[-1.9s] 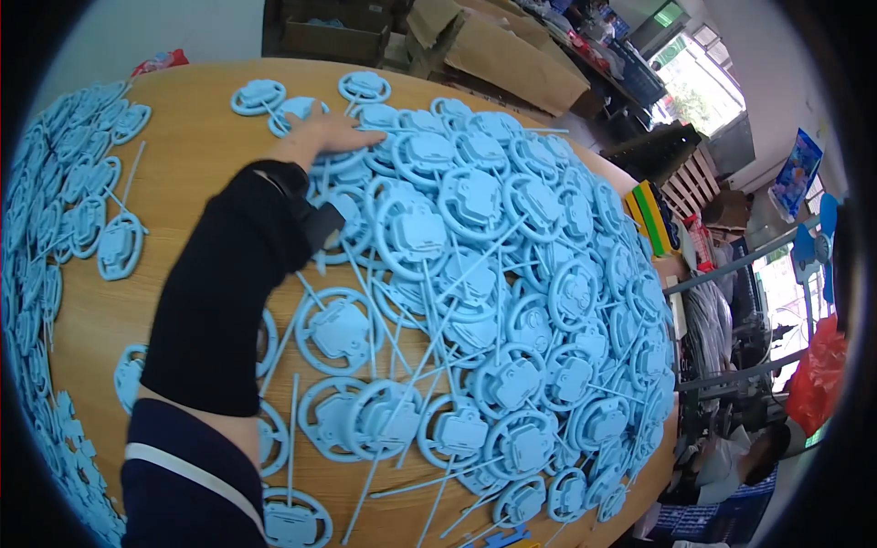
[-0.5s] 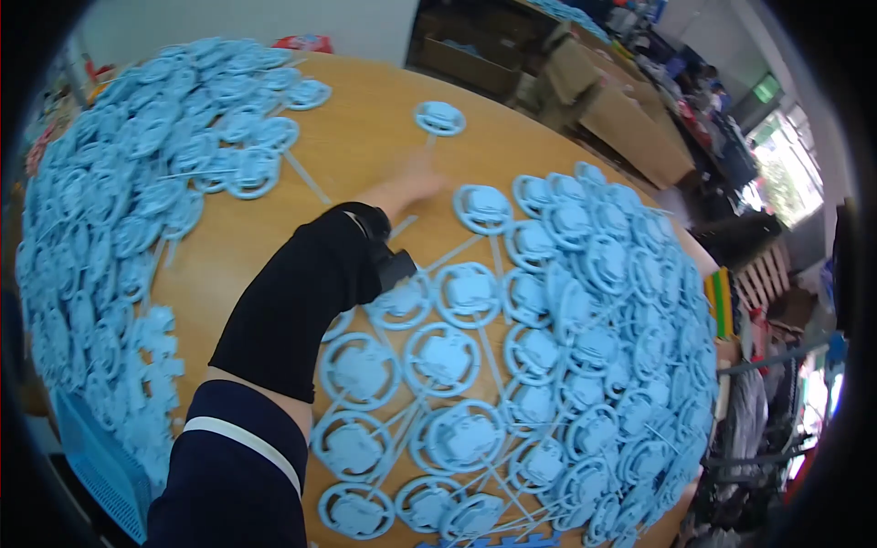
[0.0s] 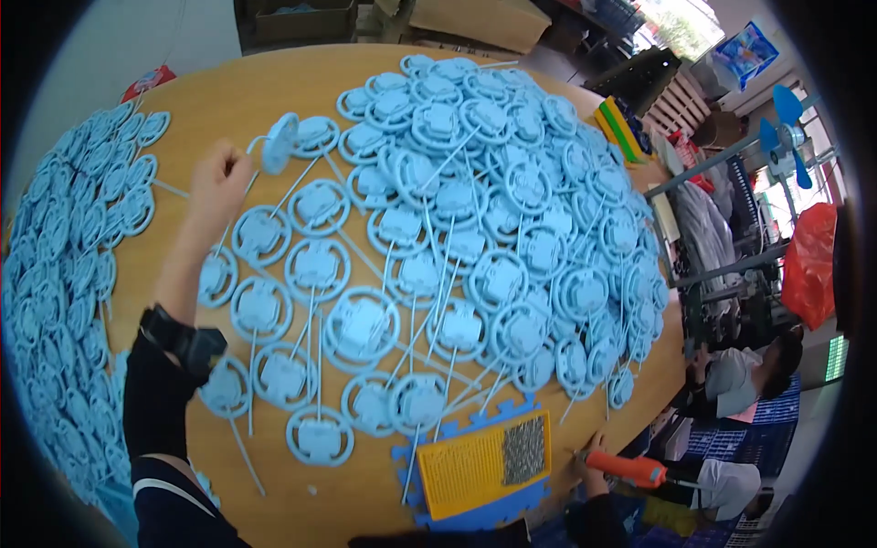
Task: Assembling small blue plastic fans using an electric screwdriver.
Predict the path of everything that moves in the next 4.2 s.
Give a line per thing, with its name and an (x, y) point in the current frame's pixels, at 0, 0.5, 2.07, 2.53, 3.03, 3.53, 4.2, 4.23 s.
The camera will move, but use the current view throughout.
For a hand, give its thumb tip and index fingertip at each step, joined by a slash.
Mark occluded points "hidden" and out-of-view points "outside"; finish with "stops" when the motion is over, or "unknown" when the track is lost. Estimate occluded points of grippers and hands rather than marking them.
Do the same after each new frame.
orange electric screwdriver: (628, 469) (629, 448) (624, 459) (624, 459) (624, 459) (624, 459) (646, 459) (648, 462)
blue plastic fan with stick: (279, 142) (360, 366) (320, 446) (320, 446) (320, 446) (320, 446) (295, 368) (298, 379)
left hand: (243, 166)/(238, 175) (355, 466)/(347, 466) (355, 506)/(329, 502) outside unknown
right hand: (571, 456)/(601, 429) (586, 440)/(598, 424) (575, 419)/(584, 407) (644, 483)/(656, 465) unknown

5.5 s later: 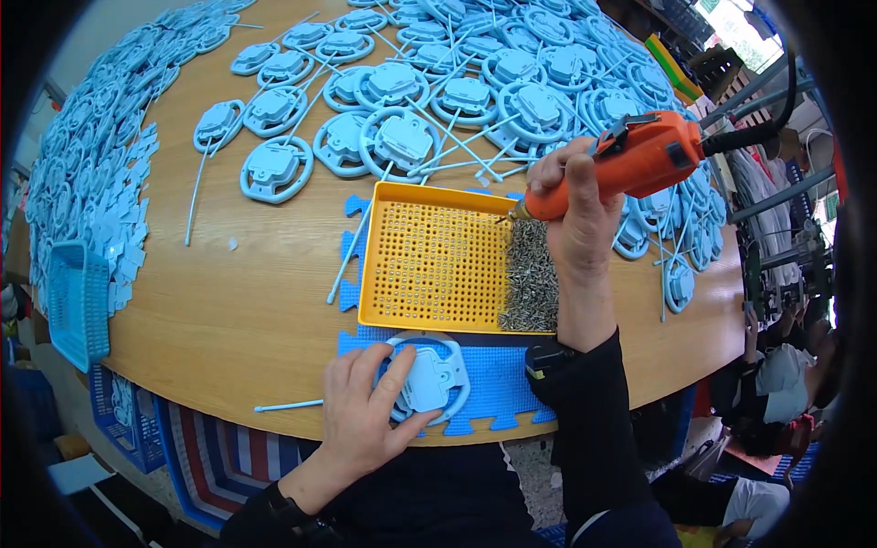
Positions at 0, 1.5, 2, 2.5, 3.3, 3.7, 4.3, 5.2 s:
orange electric screwdriver: (619, 164) (686, 252) (631, 165) (658, 181) (474, 523) (479, 534) (447, 522) (638, 437)
blue plastic fan with stick: (425, 379) (295, 359) (250, 349) (250, 349) (250, 349) (250, 349) (250, 349) (291, 320)
blue plastic fan with stick: (275, 169) (275, 169) (269, 192) (389, 383) (402, 362) (405, 367) (408, 359) (293, 320)
left hand: (430, 411)/(409, 354) (299, 346)/(272, 275) (268, 208)/(260, 170) (409, 425)/(381, 360) (415, 402)/(388, 348) (412, 405)/(407, 387) (414, 409)/(402, 364) (309, 372)/(281, 316)
right hand: (577, 162)/(568, 161) (652, 250)/(618, 211) (597, 167)/(584, 155) (624, 169)/(607, 158) (480, 500)/(477, 401) (560, 535)/(487, 422) (448, 495)/(454, 409) (642, 428)/(601, 361)

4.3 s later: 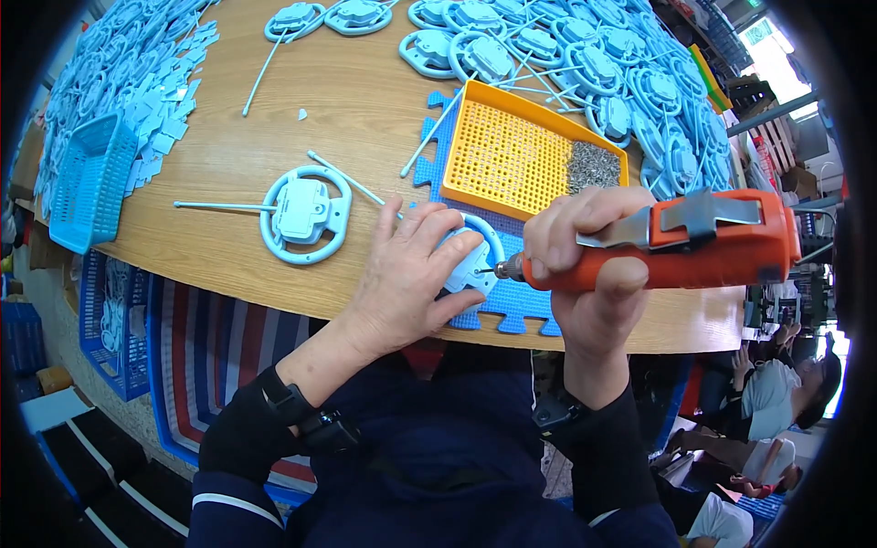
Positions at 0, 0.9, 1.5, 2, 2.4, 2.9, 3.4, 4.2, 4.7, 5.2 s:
orange electric screwdriver: (658, 244) (716, 237) (714, 178) (730, 194) (716, 180) (695, 137) (679, 118) (737, 179) (687, 241) (676, 207)
blue plastic fan with stick: (306, 214) (327, 222) (283, 350) stops
blue plastic fan with stick: (463, 256) (351, 206) (307, 288) (283, 343) (270, 376) stops
blue plastic fan with stick: (293, 21) (293, 21) (293, 21) (295, 26) (232, 129) (226, 152) stops
blue plastic fan with stick: (358, 15) (358, 15) (358, 15) (360, 35) (297, 164) (268, 213) stops
blue plastic fan with stick: outside outside outside outside (316, 81) (337, 116) (317, 118) stops
blue plastic fan with stick: outside outside outside outside (376, 38) (398, 91) (409, 104) (492, 269) stops
left hand: (473, 299)/(476, 241) (366, 247)/(353, 178) (295, 171)/(294, 115) (382, 21)/outside (320, 141)/(308, 89) (373, 154)/(365, 78) (400, 146)/(379, 72) (492, 309)/(486, 237) stops
right hand: (611, 277)/(591, 213) (725, 258)/(678, 220) (710, 192)/(672, 159) (730, 205)/(690, 177) (707, 183)/(673, 150) (671, 120)/(655, 115) (655, 98)/(646, 103) (751, 175)/(699, 141) (678, 264)/(623, 214) (654, 233)/(607, 197)

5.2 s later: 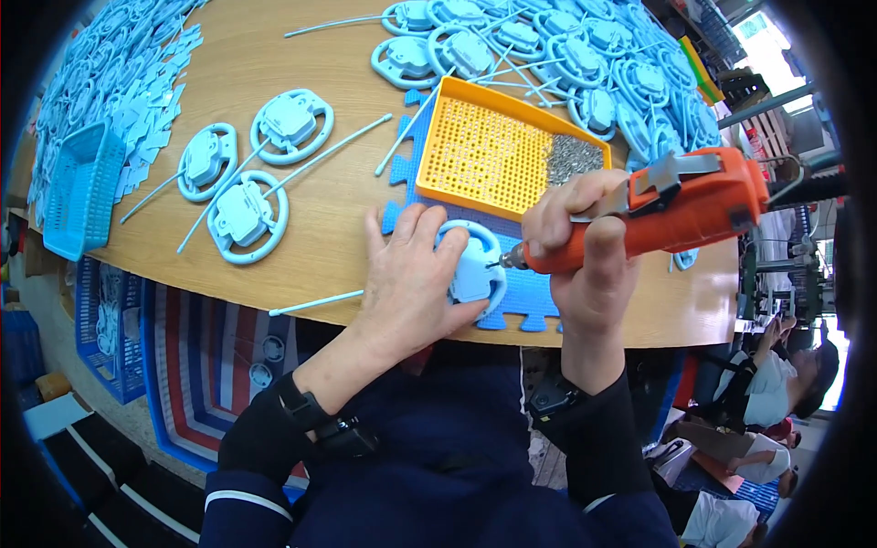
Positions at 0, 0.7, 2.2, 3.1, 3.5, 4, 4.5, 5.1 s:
orange electric screwdriver: (647, 210) (653, 108) (726, 250) (667, 276) (702, 269) (658, 102) (654, 101) (723, 162)
blue plastic fan with stick: (248, 216) (248, 216) (495, 281) (488, 267) (415, 302) hidden hidden hidden
blue plastic fan with stick: (292, 126) (292, 126) (292, 126) (292, 126) (292, 126) (299, 123) (327, 196) (463, 277)
blue plastic fan with stick: (467, 269) hidden (236, 304) stops
left hand: (477, 305)/(465, 239) (312, 390)/(310, 345) (518, 285)/(521, 275) (499, 309)/(501, 253) (418, 349)/(407, 282) (300, 157)/(272, 104) (331, 224)/(307, 165) (468, 308)/(465, 244)
right hand: (620, 237)/(578, 199) (635, 88)/(618, 93) (790, 277)/(739, 211) (648, 313)/(598, 250) (713, 288)/(656, 229) (638, 81)/(623, 84) (633, 81)/(621, 87) (732, 150)/(684, 127)

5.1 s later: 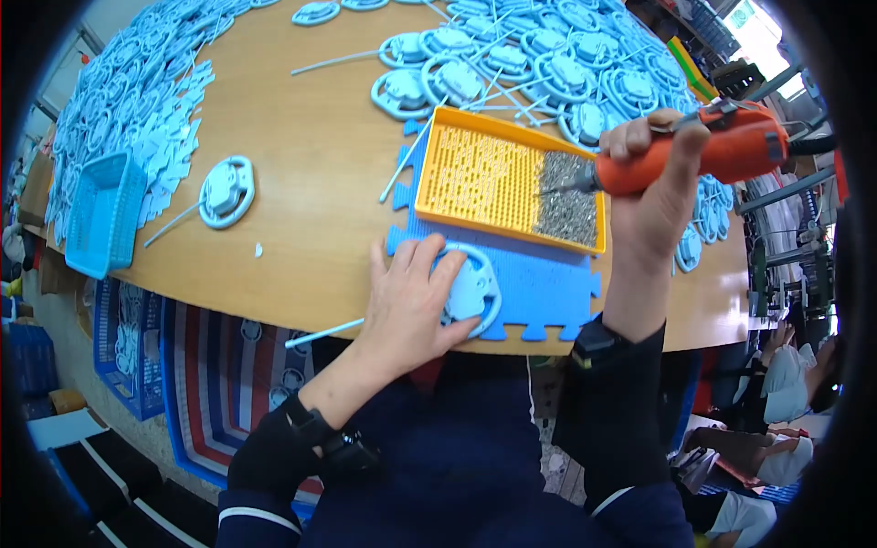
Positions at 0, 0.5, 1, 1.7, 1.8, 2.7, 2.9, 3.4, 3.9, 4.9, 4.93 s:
orange electric screwdriver: (692, 151) (624, 235) (607, 215) (675, 416) (684, 460) (630, 527) (696, 405) (656, 265) (627, 248) (655, 137) (657, 134)
blue plastic fan with stick: (460, 290) (463, 292) (466, 289) (452, 317) (454, 333) (454, 329) (454, 329) (460, 299) (462, 292) (237, 368) (242, 370)
left hand: (467, 320)/(460, 259) (471, 317)/(462, 258) (476, 317)/(469, 255) (447, 371)/(445, 354) (443, 394)/(446, 380) (414, 440)/(414, 400) (408, 430)/(406, 389) (471, 326)/(459, 264) (474, 318)/(466, 259) (253, 360)/(223, 292) (243, 332)/(214, 263)
right hand: (697, 136)/(653, 124) (575, 253)/(558, 231) (557, 241)/(537, 215) (666, 478)/(588, 378) (656, 519)/(582, 430) outside/(552, 495) (664, 454)/(642, 376) (604, 271)/(593, 225) (576, 255)/(565, 231) (653, 137)/(628, 127) (645, 125)/(624, 119)

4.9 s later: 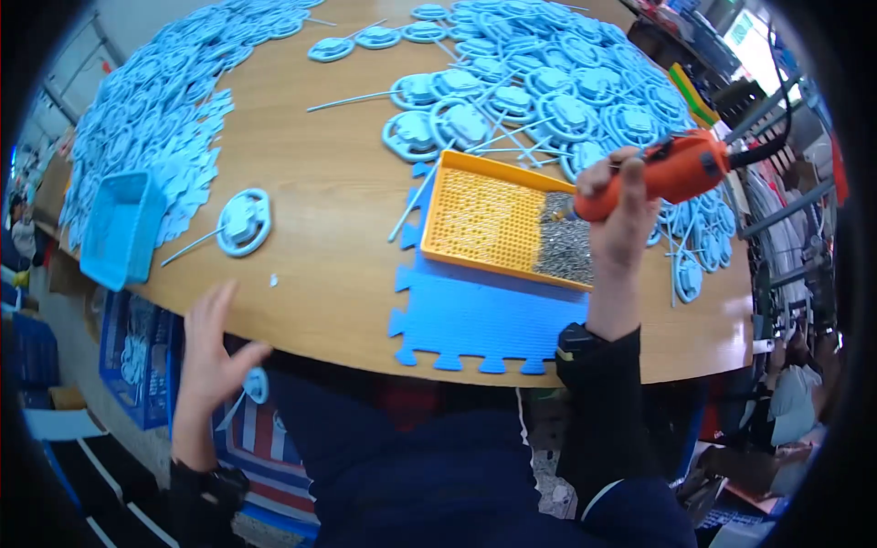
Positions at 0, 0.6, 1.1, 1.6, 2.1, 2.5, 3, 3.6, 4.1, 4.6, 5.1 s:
orange electric screwdriver: (654, 175) (626, 150) (665, 159) (606, 263) (599, 257) (629, 303) (621, 335) (639, 320) (613, 278) (590, 241) (680, 201)
blue plastic fan with stick: (244, 222) (317, 254) (466, 318) (467, 316) (469, 316) (461, 322) (463, 323) (463, 321) (469, 318) (460, 316) hidden
left hand: (259, 350)/(236, 284) (317, 279)/(315, 229) (476, 354)/(463, 289) (475, 344)/(461, 288) (479, 343)/(462, 286) (486, 344)/(480, 320) (478, 347)/(474, 341) (487, 345)/(484, 322) (484, 337)/(472, 283) (473, 337)/(461, 285) (392, 254)/(388, 164)
right hand: (641, 168)/(623, 162) (606, 136)/(600, 139) (653, 152)/(634, 142) (591, 298)/(549, 250) (539, 282)/(541, 257) (670, 335)/(587, 267) (694, 372)/(592, 290) (679, 360)/(590, 282) (598, 311)/(549, 257) (543, 258)/(536, 235) (683, 219)/(638, 185)

